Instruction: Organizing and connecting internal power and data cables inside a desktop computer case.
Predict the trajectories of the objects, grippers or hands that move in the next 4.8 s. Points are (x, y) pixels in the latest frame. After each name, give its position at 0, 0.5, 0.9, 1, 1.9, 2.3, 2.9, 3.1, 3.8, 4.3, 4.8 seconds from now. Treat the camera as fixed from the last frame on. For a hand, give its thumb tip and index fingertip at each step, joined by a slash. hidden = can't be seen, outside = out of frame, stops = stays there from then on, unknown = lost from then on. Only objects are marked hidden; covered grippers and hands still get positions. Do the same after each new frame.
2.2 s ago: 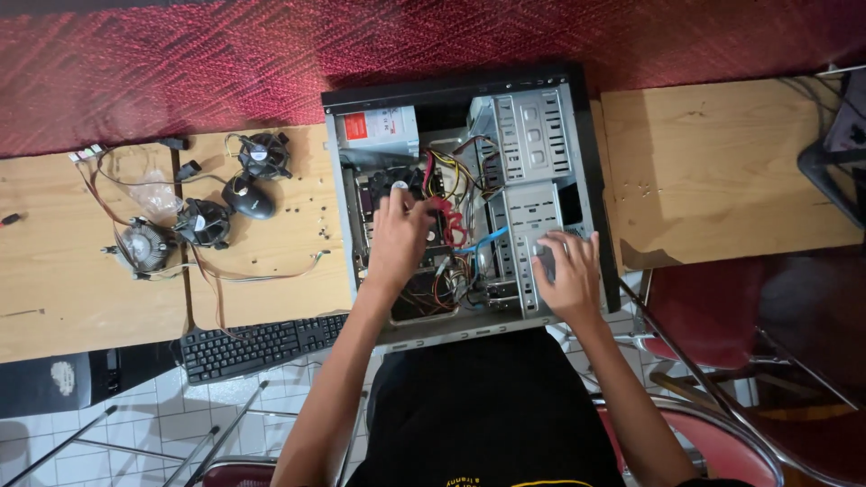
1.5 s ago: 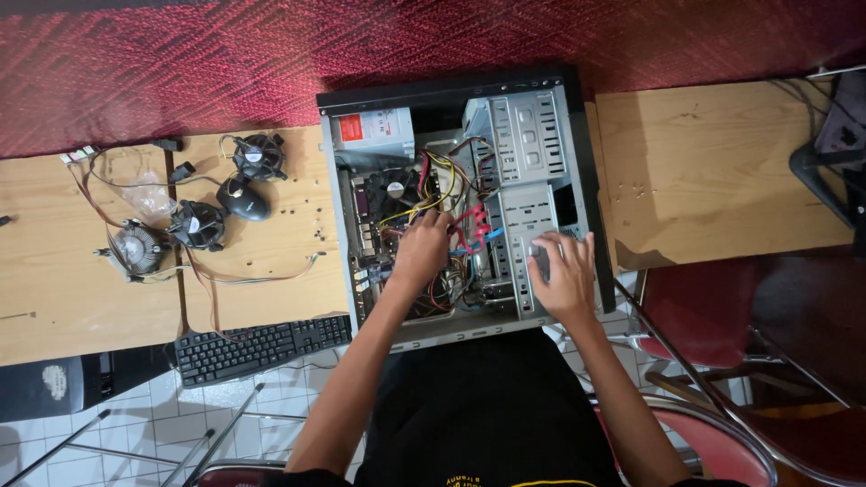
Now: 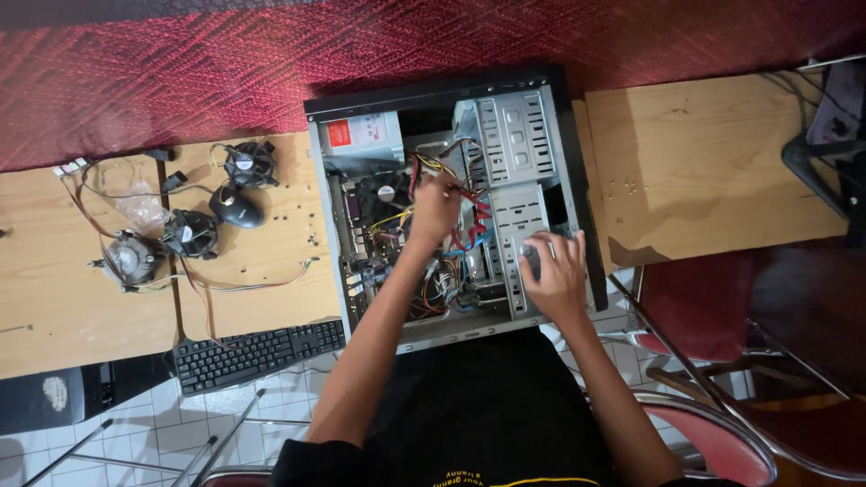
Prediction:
left hand: (455, 193)/(460, 187) (472, 215)/(476, 209) (468, 211)/(472, 191) (465, 214)/(464, 190) (464, 315)/(456, 311) (462, 317)/(456, 311) (454, 325)/(445, 320) (444, 317)/(441, 306) (451, 309)/(452, 302) (453, 303)/(454, 299) (458, 299)/(458, 294)

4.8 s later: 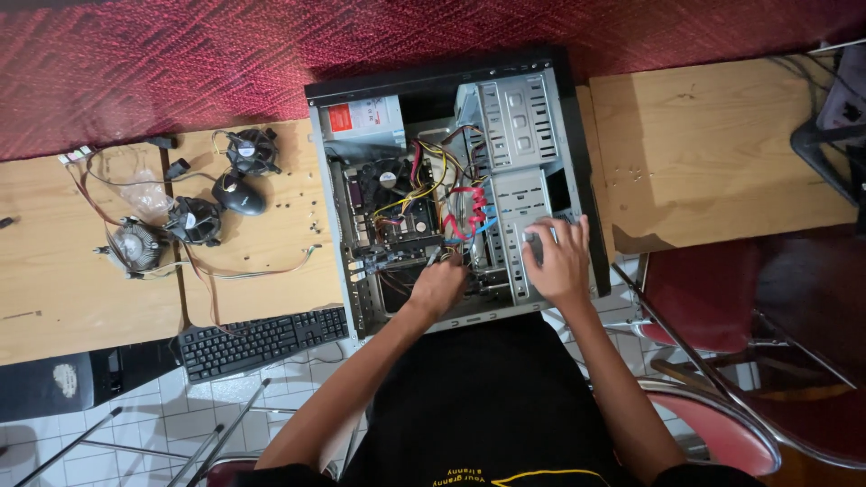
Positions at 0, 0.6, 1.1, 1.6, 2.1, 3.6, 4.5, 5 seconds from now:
thin wire bundle with plug: (448, 261) (449, 259) (450, 260) (451, 259) (451, 262) (453, 264) (439, 280) (439, 280)
left hand: (461, 284)/(462, 279) (465, 284)/(465, 276) (463, 287)/(464, 276) (464, 283)/(464, 277) (465, 281)/(465, 277) (462, 284)/(464, 277) (455, 213)/(458, 202) (439, 255)/(449, 255)

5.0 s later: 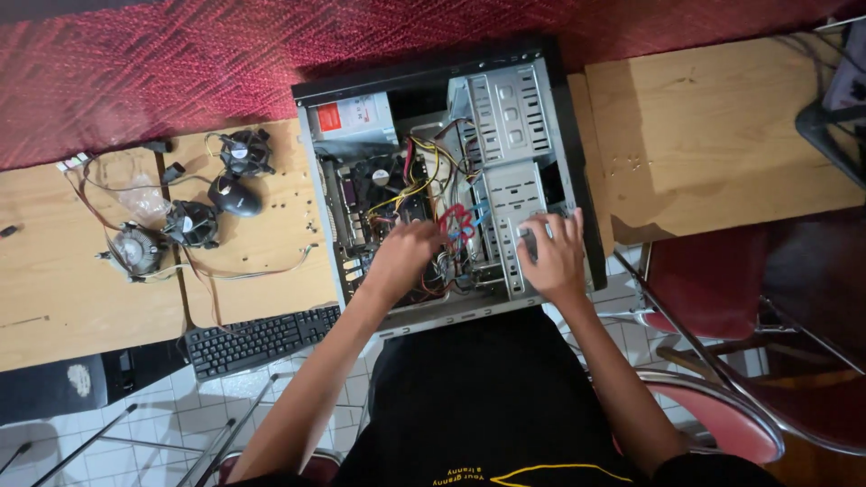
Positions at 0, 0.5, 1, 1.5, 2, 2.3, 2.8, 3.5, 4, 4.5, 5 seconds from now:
red coiled SATA cable: (455, 222) (448, 252) (448, 252) (449, 248) (448, 247) (448, 248) (450, 251) stops
left hand: (432, 251)/(443, 250) (459, 290)/(463, 292) (457, 298)/(459, 290) (462, 293)/(465, 284) (467, 294)/(462, 292) (467, 296)/(465, 296) (457, 292)/(460, 294) (457, 297)/(467, 289) (461, 296)/(464, 292) stops
right hand: (520, 241)/(524, 231) (521, 240)/(523, 230) (520, 239)/(524, 229) (521, 238)/(524, 229) (521, 237)/(525, 228) (521, 236)/(523, 228) (563, 225)/(592, 203) (554, 226)/(595, 202) (552, 225)/(596, 200) (549, 230)/(592, 202) (554, 233)/(594, 204)

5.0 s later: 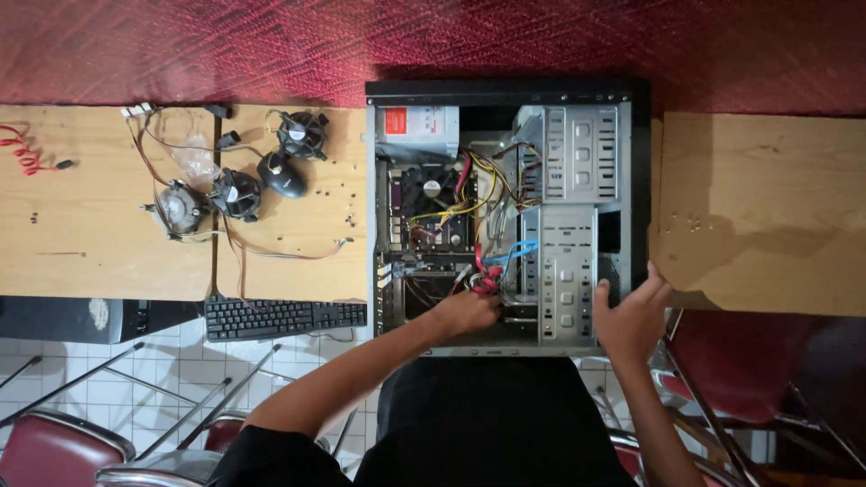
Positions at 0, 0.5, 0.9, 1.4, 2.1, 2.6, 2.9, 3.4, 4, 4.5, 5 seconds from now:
red coiled SATA cable: (486, 277) (489, 276) (484, 295) stops
thin wire bundle with plug: hidden hidden (455, 280) (463, 277) (458, 289) (443, 289) (447, 302) (435, 298) (442, 294) (463, 274) (463, 266)
left hand: (489, 316)/(490, 317) (490, 316)/(490, 322) (448, 289)/(449, 285) (455, 287)/(453, 286) (460, 308)/(466, 292) (444, 306)/(446, 296) (446, 317)/(446, 304) (438, 310)/(438, 297) (446, 308)/(445, 298) (474, 276)/(463, 283) (472, 271)/(462, 271)
right hand: (602, 285)/(651, 264) (602, 284)/(649, 266) (606, 286)/(651, 266) (608, 287)/(651, 267) (609, 286)/(651, 265) (610, 287)/(651, 266) (543, 281)/(542, 263) (488, 265)/(490, 262) (483, 275)/(478, 268) (481, 273)/(480, 270) (490, 280)/(475, 266)

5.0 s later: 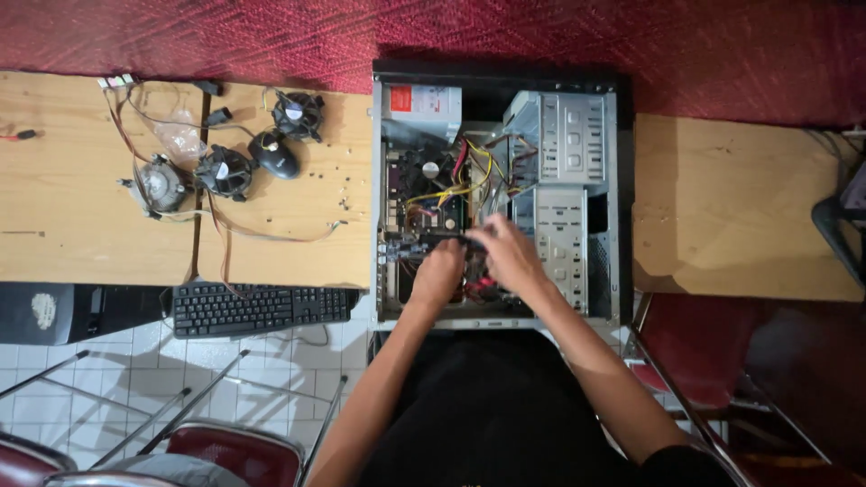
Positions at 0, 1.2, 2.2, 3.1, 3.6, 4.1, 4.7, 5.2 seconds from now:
thin wire bundle with plug: (457, 249) (464, 266) (471, 270) (463, 262) (462, 265) (462, 270) (462, 257) (461, 259)
power lead with white Molex connector: (474, 239) (481, 257) (484, 257) (474, 252) stops
left hand: (466, 254)/(456, 254) (488, 287)/(478, 268) (477, 281)/(472, 277) (470, 272)/(467, 271) (467, 268)/(463, 269) (469, 268)/(463, 268) (463, 261)/(465, 266) (467, 261)/(469, 267)
right hand: (487, 258)/(473, 244) (490, 269)/(489, 253) (489, 274)/(491, 264) (478, 255)/(472, 251) (474, 259)/(474, 255) (477, 259)/(476, 258) stops

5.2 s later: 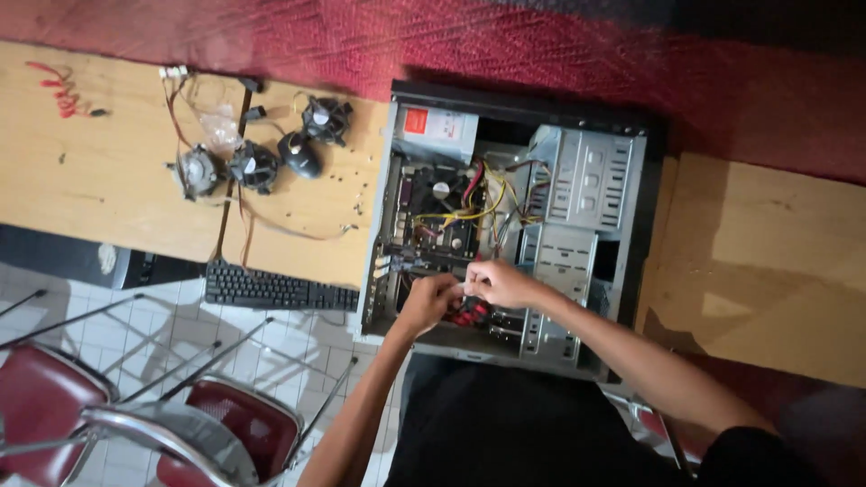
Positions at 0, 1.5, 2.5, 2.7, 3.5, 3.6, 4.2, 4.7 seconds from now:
left hand: (463, 291)/(464, 297) (455, 294)/(456, 298) (457, 299)/(457, 303) (458, 296)/(458, 300) (479, 296)/(477, 299) (480, 297)/(476, 300) (472, 293)/(468, 295) (468, 294)/(463, 300)

